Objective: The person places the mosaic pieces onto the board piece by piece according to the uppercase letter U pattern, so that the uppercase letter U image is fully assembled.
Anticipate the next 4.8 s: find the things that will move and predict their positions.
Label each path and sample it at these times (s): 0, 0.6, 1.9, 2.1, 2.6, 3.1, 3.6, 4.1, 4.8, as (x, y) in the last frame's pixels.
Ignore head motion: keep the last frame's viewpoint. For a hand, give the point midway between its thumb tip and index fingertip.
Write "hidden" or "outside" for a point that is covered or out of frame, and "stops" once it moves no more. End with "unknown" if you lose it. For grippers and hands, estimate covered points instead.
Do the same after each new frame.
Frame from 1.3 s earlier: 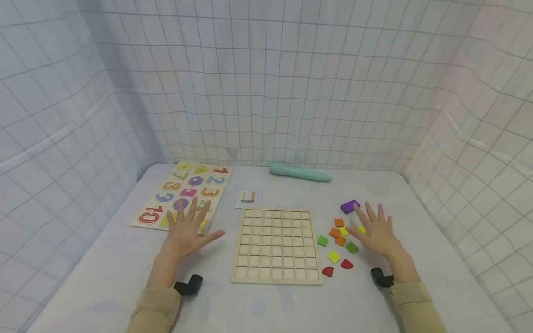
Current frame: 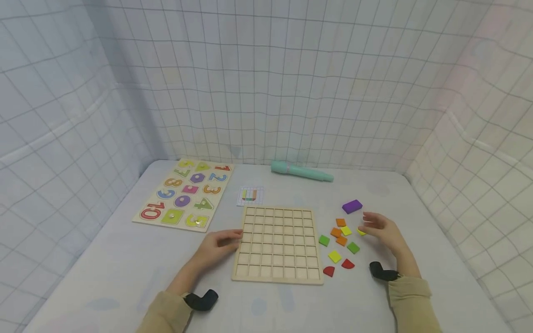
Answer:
yellow square tile: (361, 232) (361, 232) (362, 230) (362, 230) (362, 230) (362, 230) (357, 222) (325, 209) (264, 218)
right hand: (353, 220) (351, 224) (351, 227) (351, 227) (353, 228) (353, 229) (349, 221) (317, 208) (255, 217)

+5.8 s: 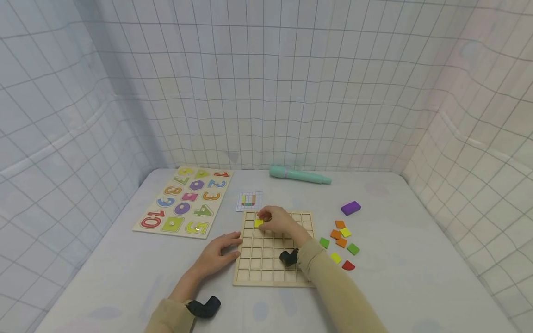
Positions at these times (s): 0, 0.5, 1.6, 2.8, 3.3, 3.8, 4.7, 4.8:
right hand: (250, 221) (274, 215) (323, 217) (336, 224) (336, 227) (335, 229) (338, 232) (339, 232)

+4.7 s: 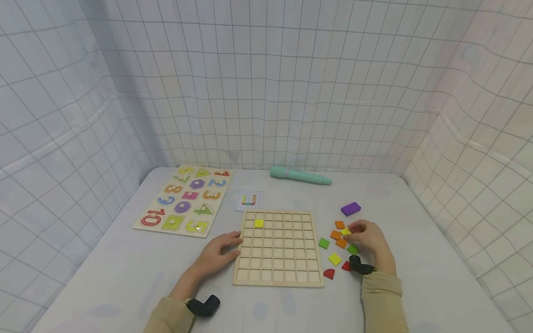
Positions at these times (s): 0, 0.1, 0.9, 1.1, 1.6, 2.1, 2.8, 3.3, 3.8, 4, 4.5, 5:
yellow square tile: (346, 231) (346, 231) (347, 228) (343, 223) (306, 217) (270, 224) (258, 232) stops
right hand: (337, 233) (338, 233) (339, 229) (336, 223) (298, 217) (263, 223) (250, 230) (251, 230) (263, 227) (271, 223) (301, 213) (319, 217)

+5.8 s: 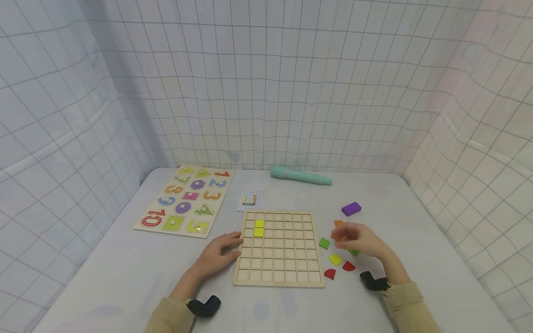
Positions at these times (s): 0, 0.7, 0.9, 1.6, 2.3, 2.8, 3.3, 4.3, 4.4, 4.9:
yellow square tile: (336, 260) (336, 260) (336, 260) (336, 260) (334, 260) (334, 259) (335, 256) (334, 253) (334, 252) (329, 240)
right hand: (326, 240) (327, 246) (327, 247) (325, 251) (325, 253) (324, 256) (324, 257) (324, 253) (325, 253) (318, 239)

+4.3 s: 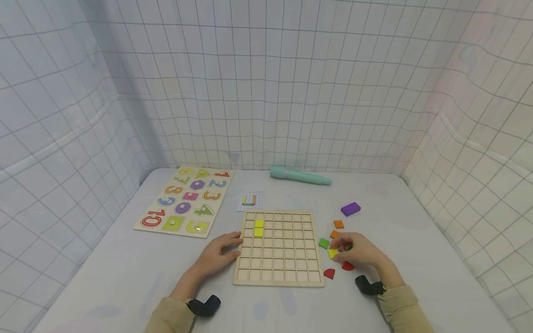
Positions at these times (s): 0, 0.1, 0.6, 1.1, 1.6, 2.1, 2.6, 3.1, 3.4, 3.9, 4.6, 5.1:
yellow square tile: (333, 253) (333, 252) (328, 239) (298, 225) (266, 234) (258, 243) stops
right hand: (324, 253) (324, 252) (318, 239) (288, 225) (256, 233) (247, 242) (247, 242) (248, 241) (248, 240) (249, 239) (260, 234) (285, 237)

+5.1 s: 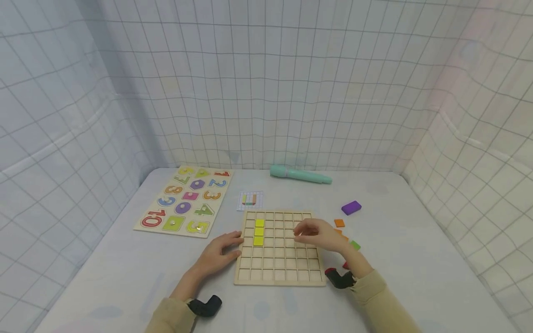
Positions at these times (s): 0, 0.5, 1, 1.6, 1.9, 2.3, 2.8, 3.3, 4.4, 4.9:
red quarter-circle tile: (331, 270) (331, 270) (331, 270) (331, 270) (330, 272) (330, 272) (330, 269) (331, 265) (322, 251) (291, 240)
right hand: (286, 236) (307, 251) (314, 257) (319, 260) (320, 265) (320, 267) (321, 267) (322, 265) (313, 252) (282, 240)

